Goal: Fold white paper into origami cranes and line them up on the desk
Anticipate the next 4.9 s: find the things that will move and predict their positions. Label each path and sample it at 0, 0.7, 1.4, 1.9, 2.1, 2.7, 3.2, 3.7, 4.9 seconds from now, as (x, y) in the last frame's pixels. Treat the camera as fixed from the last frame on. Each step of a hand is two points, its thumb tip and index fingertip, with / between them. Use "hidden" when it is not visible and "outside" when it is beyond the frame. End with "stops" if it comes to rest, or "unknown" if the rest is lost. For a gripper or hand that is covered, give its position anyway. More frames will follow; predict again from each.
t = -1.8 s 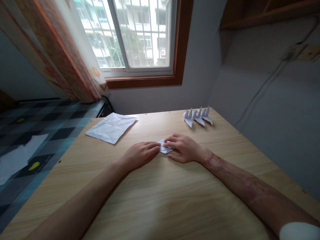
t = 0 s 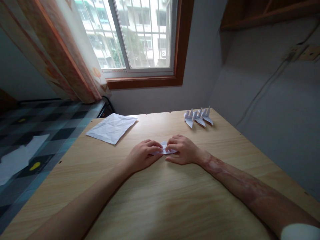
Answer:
white origami crane: (164, 149) (165, 147) (163, 150) (163, 149) (163, 149) (164, 152) (164, 153) (163, 152) (165, 139)
left hand: (162, 154)/(165, 153) (159, 151)/(163, 151) (160, 151)/(162, 149) (159, 151)/(161, 150) (159, 150)/(161, 151) (161, 153)/(161, 152) (161, 152)/(162, 153) (160, 152)/(163, 152) (161, 144)/(158, 142)
right hand: (166, 159)/(168, 153) (166, 150)/(164, 141) (166, 155)/(164, 151) (166, 151)/(166, 152) (166, 150)/(167, 151) (166, 152)/(167, 151) (166, 152)/(167, 153) (167, 150)/(166, 154) (168, 141)/(171, 141)

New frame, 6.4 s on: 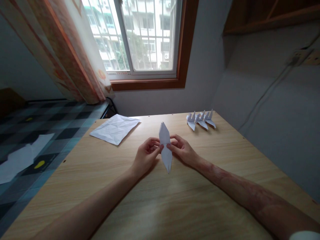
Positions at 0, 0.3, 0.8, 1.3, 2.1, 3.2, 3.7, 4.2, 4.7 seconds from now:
left hand: (165, 147)/(162, 144) (164, 147)/(163, 145) (161, 143)/(164, 148) (166, 150)/(164, 139) (164, 146)/(164, 147) (165, 146)/(161, 146) (166, 147)/(164, 148) (167, 150)/(166, 150) (165, 147)/(166, 147)
right hand: (167, 146)/(166, 142) (168, 145)/(165, 144) (175, 137)/(167, 147) (166, 150)/(163, 139) (166, 148)/(168, 151) (168, 145)/(167, 143) (166, 151)/(168, 148) stops

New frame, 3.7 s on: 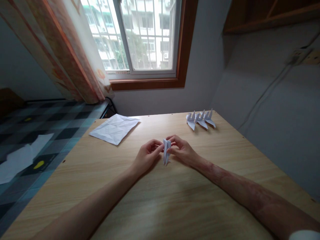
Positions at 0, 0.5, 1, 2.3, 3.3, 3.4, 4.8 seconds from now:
left hand: (166, 146)/(164, 148) (167, 149)/(165, 149) (165, 147)/(166, 147) (162, 144)/(156, 142) (167, 149)/(164, 148) (167, 148)/(164, 149) (164, 147)/(163, 143)
right hand: (166, 151)/(167, 147) (165, 151)/(168, 148) (165, 149)/(169, 147) (167, 149)/(166, 141) (168, 144)/(171, 148) (168, 144)/(170, 147) (169, 147)/(164, 144)

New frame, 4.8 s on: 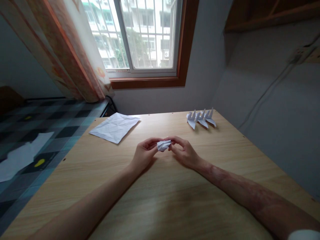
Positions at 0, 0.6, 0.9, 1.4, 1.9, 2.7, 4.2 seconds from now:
left hand: (165, 146)/(163, 142) (167, 146)/(163, 150) (168, 147)/(165, 148) (169, 149)/(167, 150) (165, 146)/(166, 143) (166, 146)/(165, 148) (168, 147)/(168, 149)
right hand: (170, 146)/(164, 143) (168, 145)/(169, 137) (167, 145)/(168, 136) (168, 145)/(168, 139) (170, 145)/(165, 148) (174, 140)/(171, 137) (174, 138)/(175, 136)

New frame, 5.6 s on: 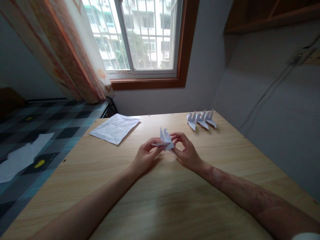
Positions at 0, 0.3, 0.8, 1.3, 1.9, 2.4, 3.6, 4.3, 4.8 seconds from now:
white origami crane: (166, 141) (160, 138) (170, 133) (165, 138) (166, 139) (171, 135) (182, 121) stops
left hand: (165, 147)/(164, 144) (158, 140)/(158, 140) (152, 137)/(146, 134) (165, 147)/(166, 145) (164, 147)/(166, 148) (164, 148)/(165, 151) (164, 148)/(164, 152) (165, 148)/(165, 151) (146, 139)/(143, 131)
right hand: (169, 145)/(171, 136) (167, 146)/(169, 145) (176, 136)/(178, 136) (167, 148)/(166, 148) (171, 140)/(173, 133) (175, 133)/(175, 136) (186, 118)/(183, 117) (173, 151)/(169, 148) (172, 155)/(166, 150)

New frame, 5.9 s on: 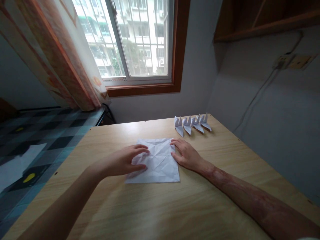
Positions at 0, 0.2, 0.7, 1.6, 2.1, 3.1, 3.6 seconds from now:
creased white paper sheet: (154, 159) (156, 159) (156, 160) (156, 159) (156, 157) (161, 149) (164, 151)
left hand: (146, 167)/(150, 155) (136, 166)/(141, 151) (133, 166)/(141, 156) (136, 167)/(140, 154) (130, 181)/(142, 152) (150, 153)/(152, 140) (155, 165)/(158, 151)
right hand: (173, 153)/(170, 146) (174, 151)/(169, 146) (179, 153)/(169, 148) (181, 163)/(171, 150) (178, 154)/(174, 156) (177, 152)/(172, 138) (175, 158)/(170, 148)

